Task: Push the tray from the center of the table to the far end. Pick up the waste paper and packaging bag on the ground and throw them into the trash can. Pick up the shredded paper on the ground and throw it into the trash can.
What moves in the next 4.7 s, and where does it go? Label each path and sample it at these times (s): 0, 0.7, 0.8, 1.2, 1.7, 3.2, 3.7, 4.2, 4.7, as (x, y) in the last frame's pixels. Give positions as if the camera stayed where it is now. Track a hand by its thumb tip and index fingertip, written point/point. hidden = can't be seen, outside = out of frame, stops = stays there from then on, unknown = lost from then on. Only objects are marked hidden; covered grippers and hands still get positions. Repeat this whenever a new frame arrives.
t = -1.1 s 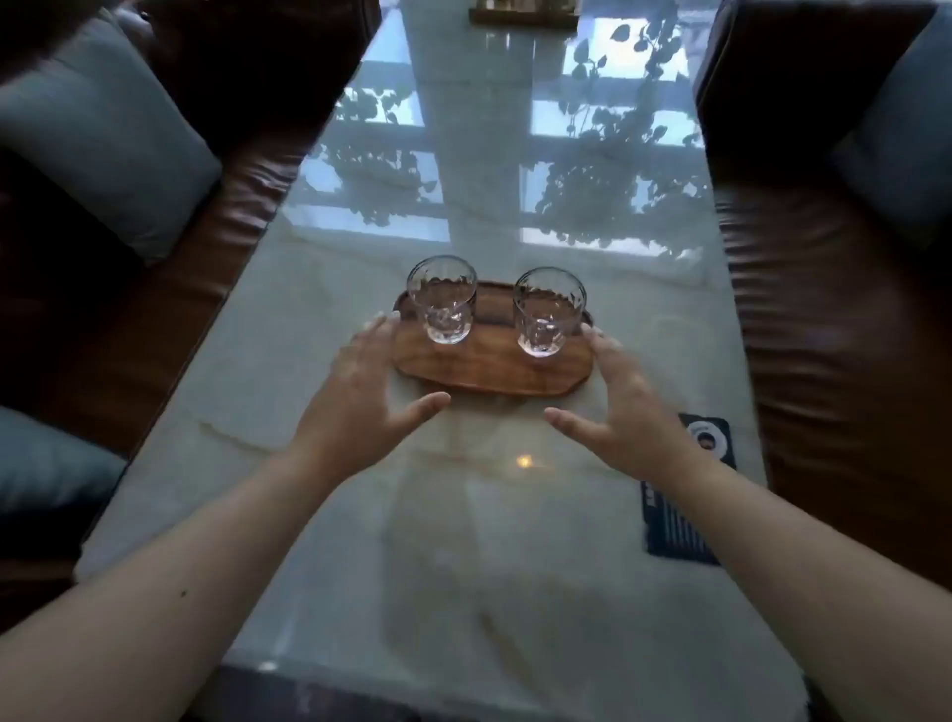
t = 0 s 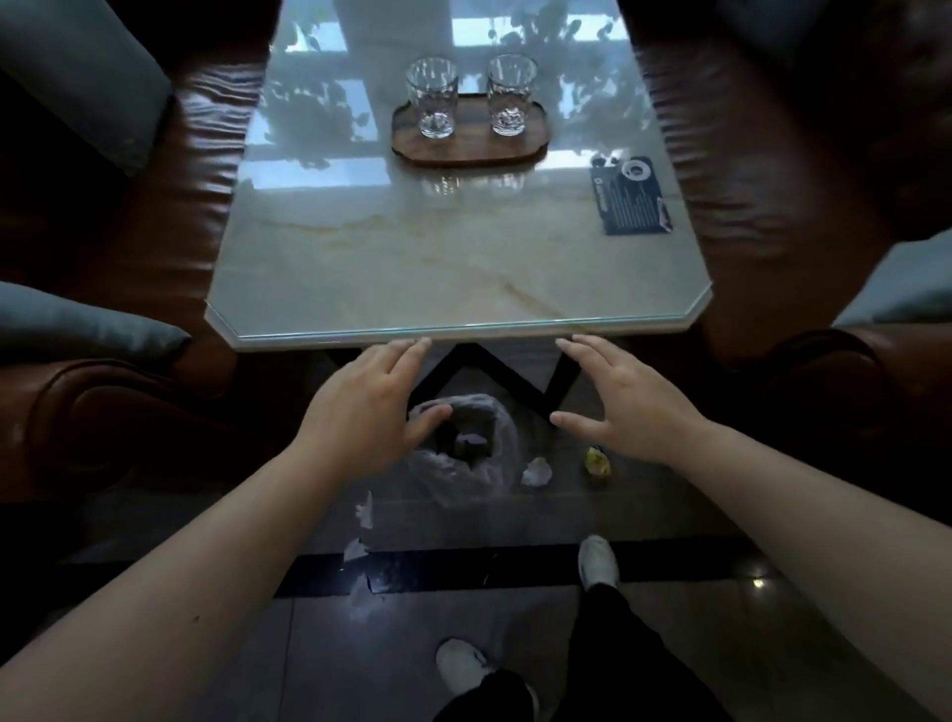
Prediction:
crumpled white paper: (537, 473) (537, 473) (537, 473) (537, 473) (547, 485) (456, 436) (445, 441) hidden hidden
yellow packaging bag: (597, 463) (597, 463) (597, 463) (597, 463) (595, 463) (506, 430) (467, 440) hidden hidden
left hand: (448, 406)/(424, 337) (579, 480)/(565, 449) (579, 487)/(567, 456) (551, 482)/(539, 466) (538, 477)/(538, 472) (448, 439)/(452, 436) (440, 438)/(440, 434) (414, 462)/(403, 439) (347, 569)/(334, 561)
right hand: (551, 416)/(560, 339) (618, 481)/(621, 443) (612, 484)/(617, 451) (600, 488)/(606, 468) (595, 476)/(603, 457) (505, 444)/(503, 421) (465, 451)/(458, 412) (434, 471)/(422, 434) (359, 529)/(345, 508)

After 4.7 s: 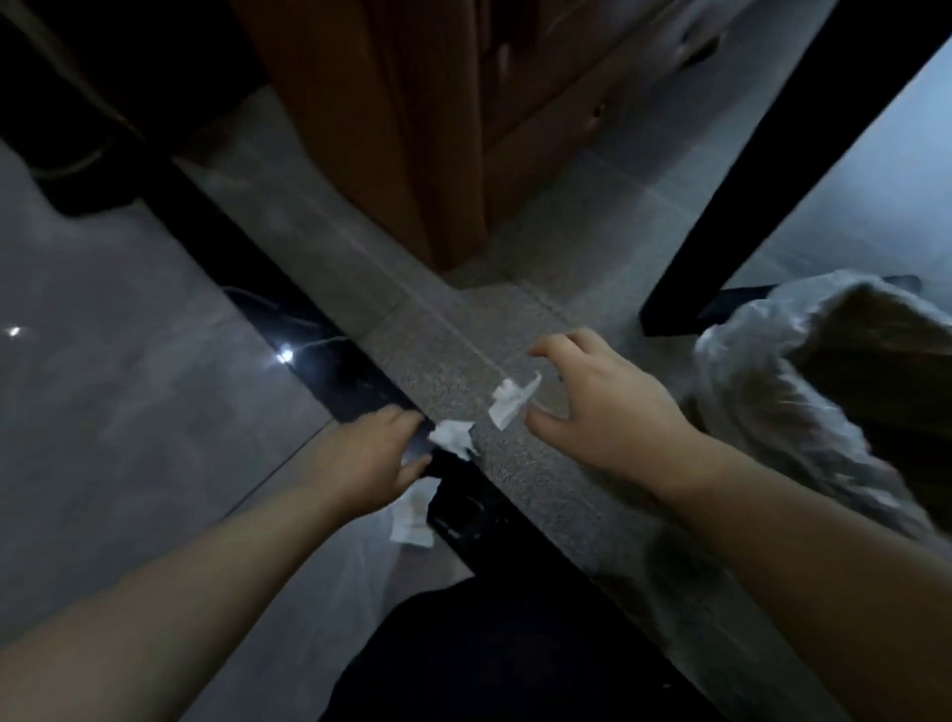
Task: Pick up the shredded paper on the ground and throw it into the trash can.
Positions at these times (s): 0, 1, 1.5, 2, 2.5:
narrow white paper scrap: (512, 399) (513, 437) (526, 414) (822, 340) outside
small white paper scrap: (452, 438) (452, 438) (459, 449) (728, 322) outside
wide white paper scrap: (414, 512) (454, 491) (541, 445) (713, 354) outside
left hand: (430, 454)/(419, 422) (447, 495)/(436, 496) (449, 451)/(450, 440) (716, 334)/(698, 330) outside
right hand: (524, 404)/(529, 342) (515, 437)/(517, 432) (546, 406)/(541, 404) (857, 347)/(848, 331) outside

